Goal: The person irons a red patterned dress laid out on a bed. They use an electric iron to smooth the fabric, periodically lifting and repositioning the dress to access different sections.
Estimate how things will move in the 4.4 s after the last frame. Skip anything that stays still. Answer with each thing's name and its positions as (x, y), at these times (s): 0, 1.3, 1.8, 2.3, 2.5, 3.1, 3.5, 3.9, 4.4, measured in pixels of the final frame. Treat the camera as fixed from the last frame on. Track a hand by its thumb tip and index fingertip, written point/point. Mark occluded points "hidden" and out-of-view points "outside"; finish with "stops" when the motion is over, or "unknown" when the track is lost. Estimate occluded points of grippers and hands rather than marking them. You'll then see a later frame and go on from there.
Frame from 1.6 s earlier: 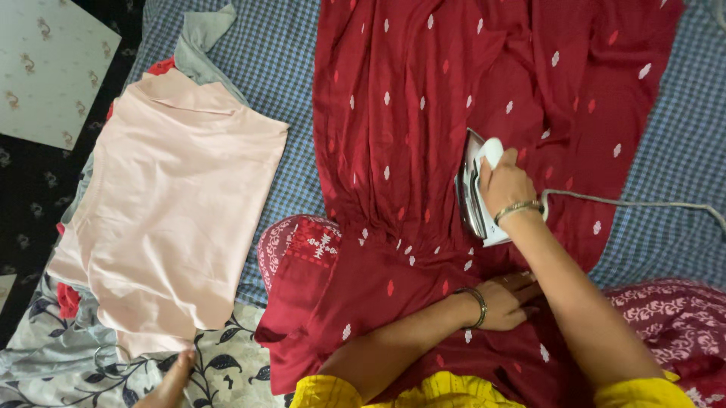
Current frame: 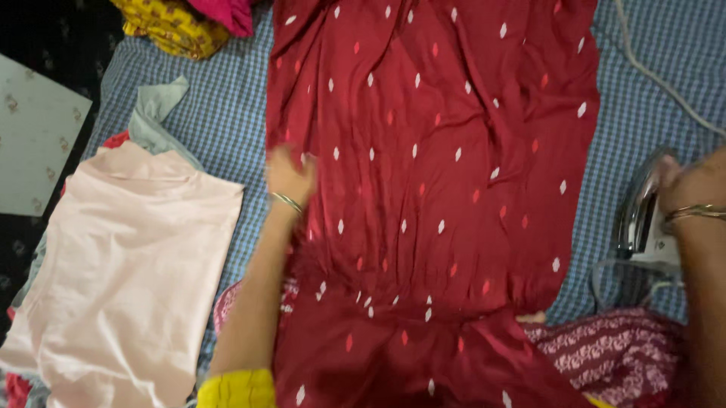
white and steel electric iron: (649, 213) hidden (655, 206) (655, 206) (655, 206) (669, 220) (540, 241) (515, 229) (543, 136)
red patterned dress: (425, 204) (454, 187) (444, 184) (445, 217) (439, 237) (435, 232) stops
right hand: (655, 158)/(699, 152) (532, 27)/(558, 5) (538, 266)/(575, 231) (580, 347)/(573, 314) (594, 399)/(581, 361) (672, 206)/outside (552, 247)/(579, 233) (510, 228)/(543, 218) (533, 126)/(575, 124)

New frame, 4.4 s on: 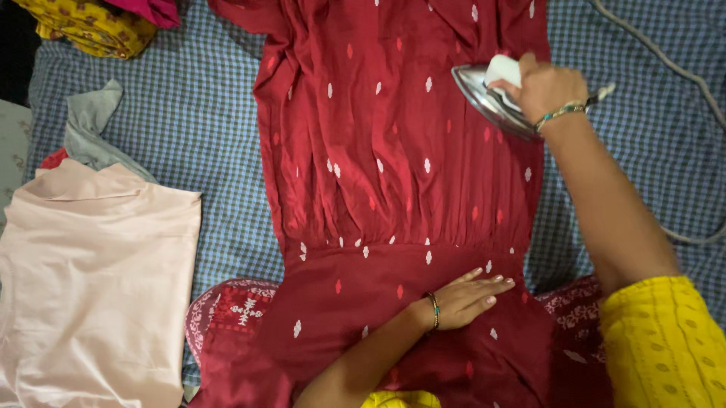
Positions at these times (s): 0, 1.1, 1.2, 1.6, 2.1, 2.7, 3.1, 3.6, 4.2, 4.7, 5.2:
white and steel electric iron: (501, 96) (486, 153) (489, 119) (491, 87) (489, 192) (413, 140) (413, 75) (423, 150) (425, 233) (407, 146) (402, 71)
left hand: (493, 300)/(511, 283) (495, 298)/(513, 282) (494, 298)/(512, 283) (494, 297)/(511, 279) (461, 317)/(474, 287) (467, 317)/(476, 284) (463, 314)/(473, 282) (468, 315)/(480, 283) (475, 319)/(486, 284) stops
right hand: (490, 88)/(532, 79) (478, 157)/(511, 139) (479, 118)/(517, 104) (480, 77)/(521, 67) (485, 201)/(511, 184) (400, 139)/(434, 123) (396, 63)/(432, 50) (407, 145)/(429, 129) (412, 241)/(430, 211) (391, 138)/(425, 126) (383, 54)/(420, 47)

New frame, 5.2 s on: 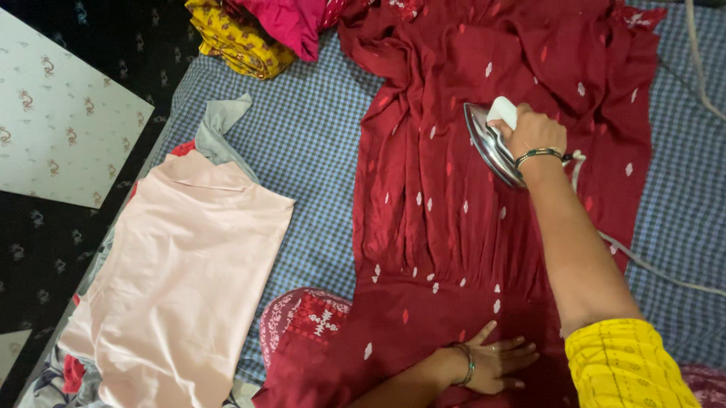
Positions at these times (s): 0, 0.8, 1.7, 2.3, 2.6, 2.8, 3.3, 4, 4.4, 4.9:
white and steel electric iron: (500, 138) (576, 243) (507, 260) (452, 207) (470, 145) (483, 132) (491, 129) (495, 130) (473, 172) (412, 235)
red patterned dress: (482, 232) (498, 207) (475, 242) (475, 242) (475, 242) (475, 242) (480, 213) (470, 225) stops
left hand: (520, 388)/(537, 358) (443, 111)/(438, 111) (469, 386)/(489, 365) (491, 394)/(509, 364) (490, 394)/(508, 366) (492, 393)/(509, 366) (419, 128)/(410, 123) (425, 235)/(425, 225) (455, 380)/(468, 349) (462, 387)/(475, 357)
right hand: (489, 121)/(523, 122) (586, 241)/(610, 229) (505, 267)/(522, 252) (444, 204)/(468, 189) (457, 133)/(492, 125) (474, 115)/(506, 112) (484, 116)/(512, 112) (487, 115)/(518, 114) (470, 173)/(494, 161) (416, 236)/(424, 216)

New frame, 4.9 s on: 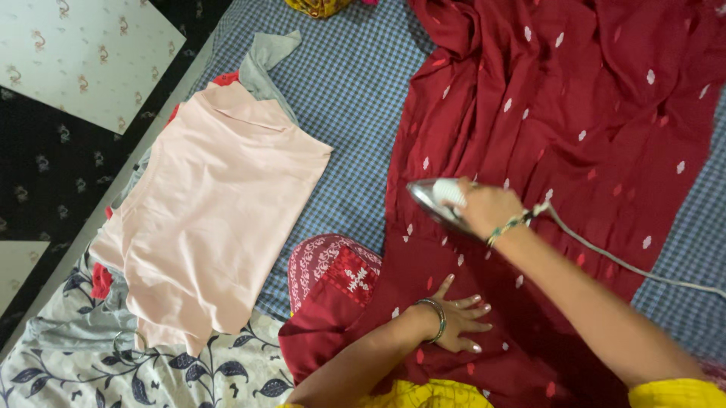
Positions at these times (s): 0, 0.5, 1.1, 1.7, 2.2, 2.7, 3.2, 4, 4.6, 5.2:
white and steel electric iron: (450, 204) (488, 112) (444, 215) (470, 115) (450, 201) (445, 215) (439, 206) (423, 204) (411, 220) (387, 184)
red patterned dress: (539, 198) (539, 198) (539, 198) (539, 198) (539, 198) (534, 173) (526, 174) (525, 201) stops
left hand: (476, 354)/(489, 330) (475, 349)/(491, 329) (434, 284)/(415, 265) (436, 292)/(423, 269) (431, 294)/(424, 276) (422, 103)/(410, 96) (423, 103)/(412, 103) (386, 139)/(382, 136) (408, 279)/(396, 269) (402, 270)/(393, 263)
right hand: (455, 205)/(466, 187) (479, 98)/(512, 92) (440, 219)/(455, 196) (456, 104)/(489, 96) (453, 200)/(462, 183) (438, 221)/(457, 209) (436, 215)/(454, 202) (421, 208)/(429, 192) (405, 217)/(426, 205) (380, 173)/(404, 170)

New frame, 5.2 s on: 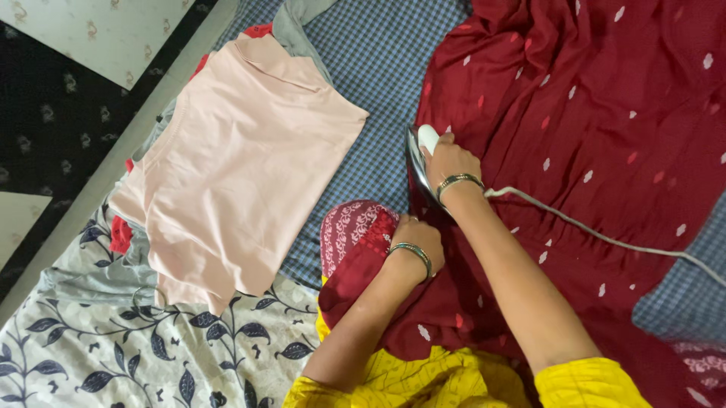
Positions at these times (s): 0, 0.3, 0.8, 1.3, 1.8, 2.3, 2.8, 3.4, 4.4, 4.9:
white and steel electric iron: (429, 161) (439, 212) (442, 210) (442, 204) (445, 169) (452, 167) (452, 128) (451, 97) (487, 232) (479, 190)
red patterned dress: (556, 187) (556, 187) (556, 187) (556, 187) (556, 187) (556, 187) (556, 187) (556, 187) (556, 187) (549, 235)
left hand: (435, 250)/(425, 243) (431, 244)/(425, 232) (432, 252)/(426, 238) (437, 250)/(426, 226) (437, 250)/(429, 224) (439, 250)/(432, 222) (439, 249)/(429, 211) (439, 245)/(428, 211) (434, 172)/(436, 172) (477, 302)/(467, 292)
right hand: (423, 149)/(448, 148) (440, 212)/(457, 200) (443, 205)/(461, 199) (438, 198)/(459, 196) (443, 158)/(467, 157) (450, 155)/(474, 159) (450, 112)/(475, 116) (446, 76)/(471, 79) (481, 235)/(498, 220) (469, 186)/(495, 178)

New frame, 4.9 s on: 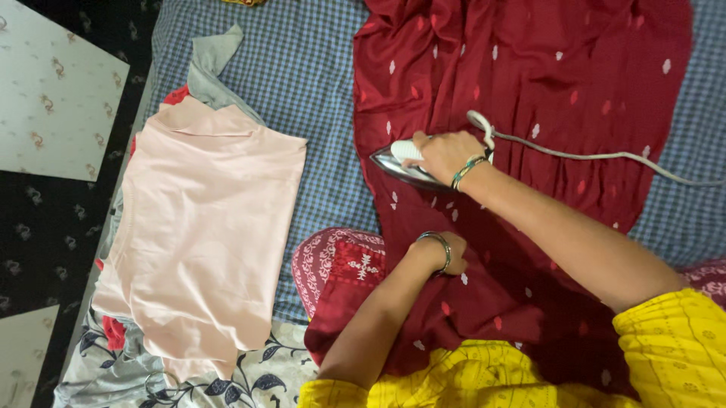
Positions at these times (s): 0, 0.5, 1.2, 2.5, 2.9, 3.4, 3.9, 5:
white and steel electric iron: (415, 162) (411, 101) (438, 180) (418, 143) (451, 191) (454, 114) (504, 96) (516, 181)
red patterned dress: (510, 170) (506, 193) (516, 160) (503, 157) (505, 158) (512, 168) stops
left hand: (460, 264)/(450, 258) (467, 273)/(452, 262) (464, 275)/(451, 261) (391, 221)/(382, 216) (384, 221)/(379, 216) (436, 218)/(436, 210) (463, 233)/(480, 217) (524, 292)/(543, 263)
right hand: (403, 163)/(426, 144) (398, 95)/(424, 75) (435, 181)/(446, 163) (413, 144)/(430, 128) (450, 197)/(463, 174) (445, 112)/(474, 92) (502, 91)/(538, 75) (514, 183)/(535, 159)

